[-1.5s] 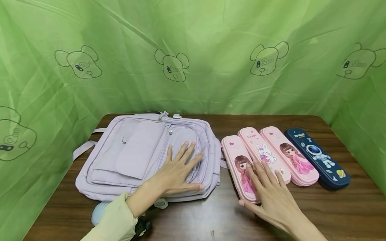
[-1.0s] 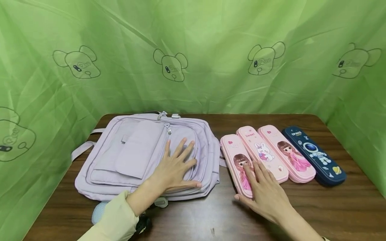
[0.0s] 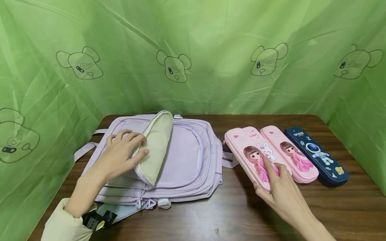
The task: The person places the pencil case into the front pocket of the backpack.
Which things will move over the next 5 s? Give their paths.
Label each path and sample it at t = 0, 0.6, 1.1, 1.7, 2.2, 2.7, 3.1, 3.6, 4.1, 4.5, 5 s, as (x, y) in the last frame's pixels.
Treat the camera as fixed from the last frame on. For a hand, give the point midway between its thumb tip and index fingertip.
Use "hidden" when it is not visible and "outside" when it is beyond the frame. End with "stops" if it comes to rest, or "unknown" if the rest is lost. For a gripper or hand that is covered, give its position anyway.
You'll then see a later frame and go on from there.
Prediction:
pink princess pencil case: (250, 159) (210, 173) (186, 168) (168, 167) (162, 167) (167, 167) stops
pink bunny pencil case: (266, 152) (266, 152) (266, 152) (266, 152) (266, 152) (266, 152) (266, 152) (258, 156) (258, 155) (253, 139) (224, 141)
left hand: (145, 149) (125, 151) (118, 147) stops
right hand: (260, 172) (229, 179) (205, 171) (189, 167) (173, 166) (203, 155) (262, 153) (266, 169) (267, 167) (265, 153) (237, 153)

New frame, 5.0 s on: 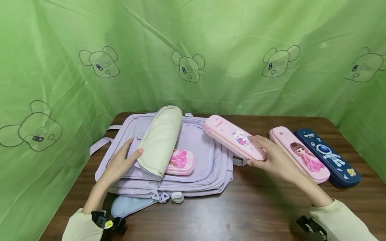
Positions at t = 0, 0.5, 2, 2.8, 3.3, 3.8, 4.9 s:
pink bunny pencil case: (235, 139) (218, 142) (183, 135) stops
pink princess pencil case: (300, 154) (300, 154) (300, 154) (300, 154) (300, 154) (285, 155) (210, 143)
right hand: (248, 150) (233, 152) (199, 145) (196, 140) (279, 141) (287, 160) (221, 153)

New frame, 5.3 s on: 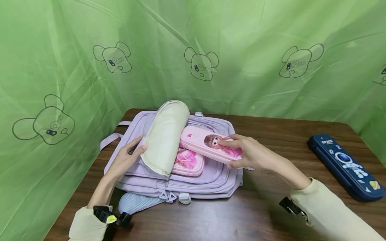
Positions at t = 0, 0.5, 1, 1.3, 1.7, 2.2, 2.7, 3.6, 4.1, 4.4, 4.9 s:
pink princess pencil case: (211, 145) (196, 147) (194, 154) (195, 154) (191, 156) stops
navy astronaut pencil case: (346, 166) (346, 166) (346, 166) (346, 166) (346, 166) (346, 166) (346, 166) (346, 166) (340, 161) stops
right hand: (223, 155) (205, 157) (200, 160) (212, 159) (201, 159) (202, 157) (205, 158) (267, 161) (346, 163) (364, 171) (359, 177)

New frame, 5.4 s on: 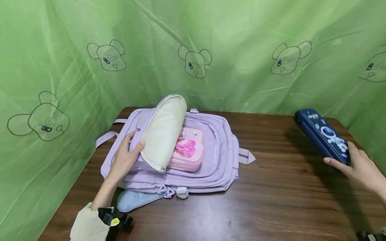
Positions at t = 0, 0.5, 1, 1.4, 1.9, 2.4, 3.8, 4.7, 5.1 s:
navy astronaut pencil case: (323, 138) (280, 116) (238, 127) (224, 138) (219, 137) (216, 136) (209, 132) (207, 131) (205, 130)
right hand: (339, 150) (298, 126) (256, 134) (240, 142) (235, 142) (231, 141) (236, 140) (232, 136) (230, 136)

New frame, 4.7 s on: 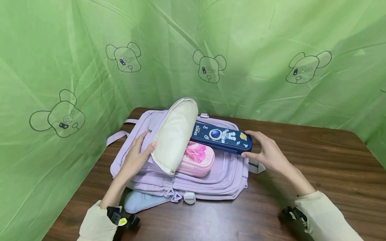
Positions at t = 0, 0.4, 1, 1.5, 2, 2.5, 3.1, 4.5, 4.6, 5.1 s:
navy astronaut pencil case: (218, 137) (216, 136) (213, 136) (213, 136) (213, 136) (211, 135) (208, 134) (205, 134) stops
right hand: (244, 144) (241, 143) (234, 141) (239, 142) (237, 141) (233, 141) (226, 141) (227, 142) (225, 141) (223, 142)

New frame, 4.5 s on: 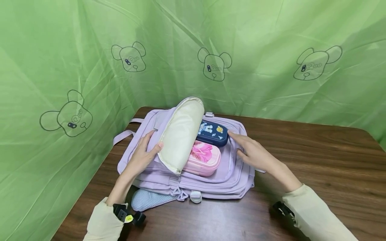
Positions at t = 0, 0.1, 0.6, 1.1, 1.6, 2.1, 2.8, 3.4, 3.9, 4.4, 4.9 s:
right hand: (233, 140) (232, 140) (229, 140) (229, 148) (228, 150) (226, 148) (222, 147) (225, 149) (223, 149) (220, 152) (229, 149)

